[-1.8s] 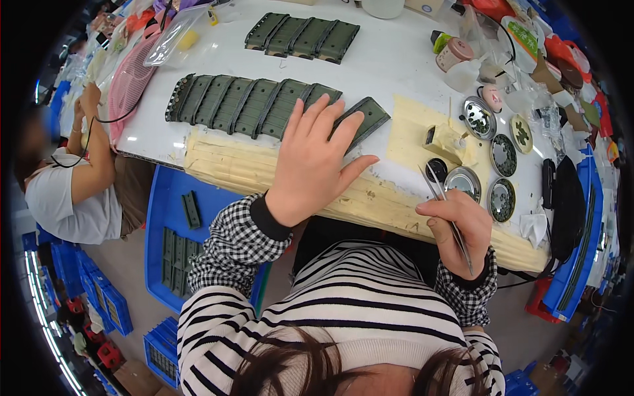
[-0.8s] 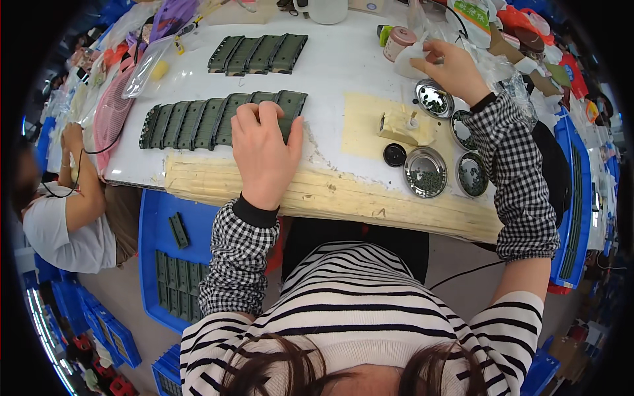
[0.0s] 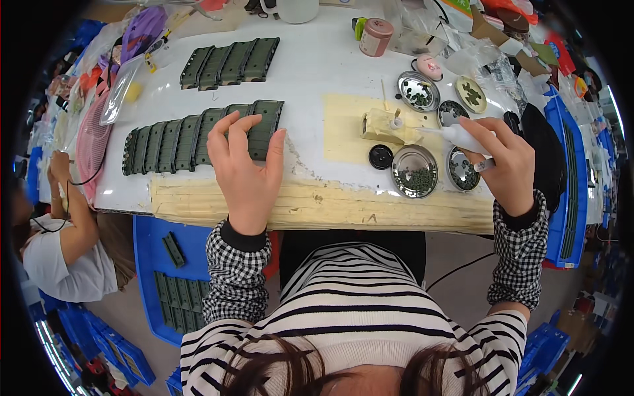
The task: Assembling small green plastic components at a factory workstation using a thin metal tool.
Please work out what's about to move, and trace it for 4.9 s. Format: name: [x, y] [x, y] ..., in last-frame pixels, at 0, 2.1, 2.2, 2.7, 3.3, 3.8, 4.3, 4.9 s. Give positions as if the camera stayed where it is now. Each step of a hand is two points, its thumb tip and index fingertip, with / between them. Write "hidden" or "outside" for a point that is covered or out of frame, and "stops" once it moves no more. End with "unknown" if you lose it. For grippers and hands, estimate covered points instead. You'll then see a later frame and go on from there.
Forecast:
metal tweezers: [482, 165] hidden hidden hidden hidden [506, 154] [456, 180] [452, 183]
green plastic tank hull: [261, 59] [261, 59] [261, 59] [261, 59] [272, 51] [253, 133] [332, 181] [333, 187]
translucent glue bottle: [462, 137] [440, 147] [440, 147] [449, 145] [376, 53] stops
right hand: [472, 146]/[466, 119] [468, 156]/[439, 128] [469, 156]/[439, 128] [460, 155]/[445, 127] [374, 61]/[377, 37] [535, 124]/[480, 132] [435, 175]/[433, 158] [429, 176]/[427, 169]

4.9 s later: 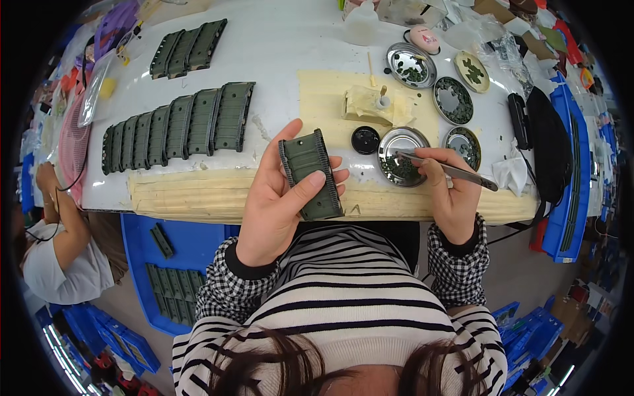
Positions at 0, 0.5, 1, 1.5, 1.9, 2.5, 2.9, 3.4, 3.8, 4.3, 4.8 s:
metal tweezers: [448, 170] [446, 171] [418, 190] [413, 224] [410, 224] [434, 167] [420, 159] [420, 159] [418, 162] [435, 198] [411, 214]
green plastic tank hull: [311, 176] [318, 187] [351, 207] [340, 197] [338, 196] [316, 179] [305, 183] [299, 180] [291, 177] [291, 174] [296, 175]
left hand: [318, 173]/[306, 128] [317, 176]/[332, 181] [333, 170]/[348, 200] [324, 167]/[346, 191] [324, 168]/[346, 189] [320, 180]/[304, 121] [312, 184]/[317, 143] [296, 172]/[303, 140] [287, 170]/[293, 138] [285, 165]/[292, 137] [288, 162]/[297, 138]
right hand: [421, 162]/[419, 153] [420, 161]/[414, 154] [391, 189]/[375, 182] [365, 223]/[365, 191] [363, 223]/[361, 191] [412, 152]/[398, 147] [391, 146]/[386, 139] [391, 145]/[387, 138] [391, 149]/[385, 143] [401, 183]/[389, 170] [384, 206]/[365, 190]

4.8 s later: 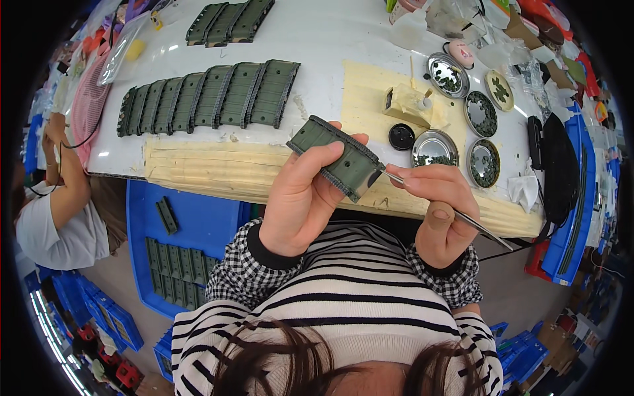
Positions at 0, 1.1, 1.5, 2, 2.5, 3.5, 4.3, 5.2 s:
metal tweezers: [447, 208] [436, 212] [438, 217] [438, 225] [434, 235] [481, 189] [479, 191] [455, 193]
green plastic tank hull: [335, 158] [334, 160] [338, 159] [341, 159] [344, 161] [324, 158] [360, 165] [380, 189]
left hand: [329, 144]/[338, 124] [332, 144]/[334, 128] [333, 144]/[337, 125] [333, 145]/[339, 122] [335, 146]/[341, 124] [323, 147]/[328, 119] [361, 156]/[370, 147] [364, 157]/[374, 190]
right hand: [423, 198]/[407, 180] [404, 195]/[396, 180] [405, 205]/[402, 183] [400, 220]/[405, 188] [402, 216]/[406, 193] [459, 176]/[454, 166] [453, 177]/[450, 168] [424, 190]/[412, 175]

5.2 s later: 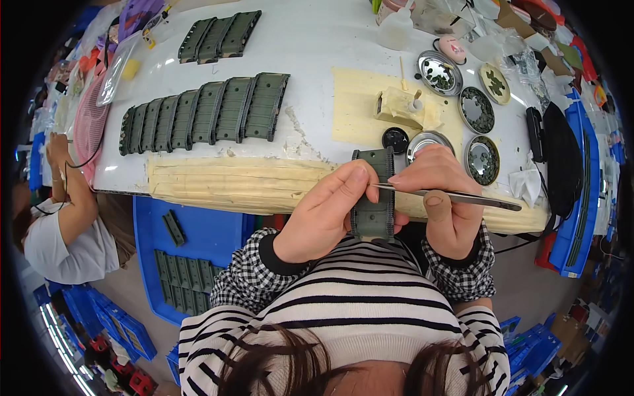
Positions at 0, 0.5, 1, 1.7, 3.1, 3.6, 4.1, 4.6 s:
metal tweezers: [448, 196] [444, 197] [448, 162] [446, 157] [426, 220] [422, 228] [419, 231] [447, 221]
green plastic tank hull: [373, 195] [373, 194] [337, 157] [334, 154] [343, 151] [346, 153] stops
left hand: [355, 165]/[368, 197] [354, 165]/[374, 196] [338, 174]/[336, 113] [336, 166]/[327, 112] [335, 155]/[328, 110] [336, 154]/[333, 108] stops
right hand: [416, 195]/[403, 181] [408, 194]/[400, 184] [424, 147]/[418, 143] [419, 143]/[415, 139] [384, 210]/[379, 190] [380, 228]/[378, 197] [378, 229]/[378, 198] [425, 229]/[411, 190]

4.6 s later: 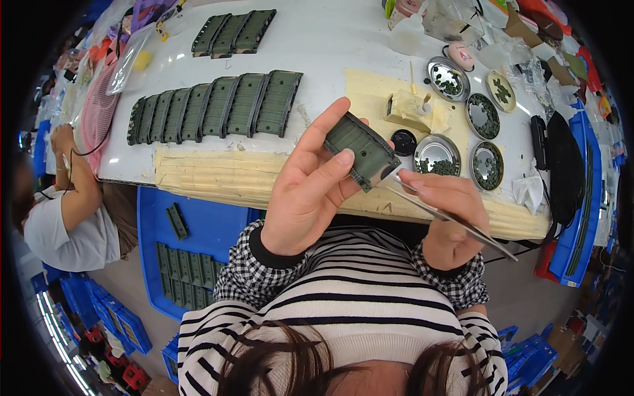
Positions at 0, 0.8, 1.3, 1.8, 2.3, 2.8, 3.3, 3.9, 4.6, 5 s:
metal tweezers: [454, 220] [422, 190] [427, 190] [478, 217] [472, 221] [467, 223] [462, 226] [406, 254] [440, 209] [432, 209]
green plastic tank hull: [360, 150] [379, 184] [383, 187] [371, 218] [351, 201] [354, 187] [386, 192] [364, 194] [368, 194] [369, 196]
left hand: [346, 149]/[349, 103] [343, 162]/[380, 189] [351, 169]/[379, 195] [354, 248]/[393, 172] [360, 210]/[371, 181] [351, 178]/[355, 144] [382, 181]/[401, 179] [365, 182]/[378, 192] [369, 199]/[335, 125] [369, 202]/[343, 130]
right hand: [432, 227]/[419, 189] [392, 196]/[394, 168] [393, 192]/[393, 166] [491, 230]/[450, 155] [484, 111]/[491, 111] [487, 110]/[492, 109] [413, 186]/[415, 176] [399, 203]/[384, 186] [408, 172]/[412, 164] [409, 180]/[407, 168]

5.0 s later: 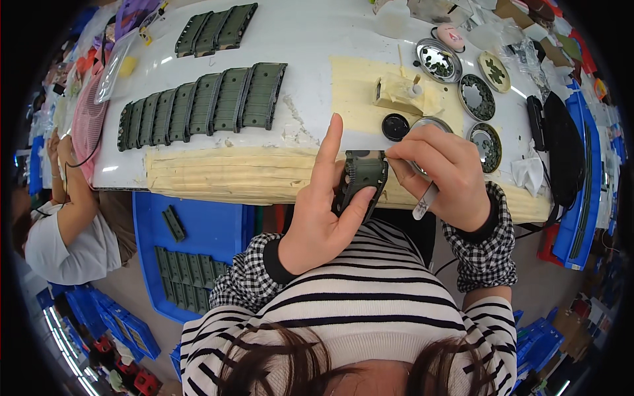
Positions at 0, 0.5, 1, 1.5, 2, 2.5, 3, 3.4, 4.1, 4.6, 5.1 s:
metal tweezers: [429, 195] [433, 200] [506, 164] [501, 154] [474, 179] [420, 223] [421, 209] [410, 211] [437, 206] [462, 104] [469, 161]
green plastic tank hull: [363, 184] [364, 185] [354, 179] [358, 184] [359, 180] [351, 175] [358, 182] [359, 187] [364, 177] [351, 185] [355, 193]
white-tipped wooden applicator stick: [416, 83] [416, 83] [416, 83] [416, 83] [416, 83] [416, 83] [416, 83] [416, 83] [416, 83] [420, 85] [423, 126]
left hand: [363, 191]/[331, 118] [368, 192]/[331, 120] [362, 179]/[346, 121] [365, 181]/[334, 116] [366, 181]/[380, 177] [359, 172]/[372, 172] [364, 189]/[343, 122] [366, 192]/[361, 128] [362, 186]/[360, 131] [345, 155]/[369, 130] [344, 156]/[381, 139]
right hand: [403, 166]/[400, 153] [406, 168]/[398, 153] [483, 147]/[486, 138] [484, 149]/[487, 142] [485, 158]/[486, 148] [378, 182]/[381, 169] [387, 167]/[387, 154] [388, 167]/[381, 153] [407, 155]/[404, 133] [441, 85]/[440, 73] [436, 124]/[423, 117]

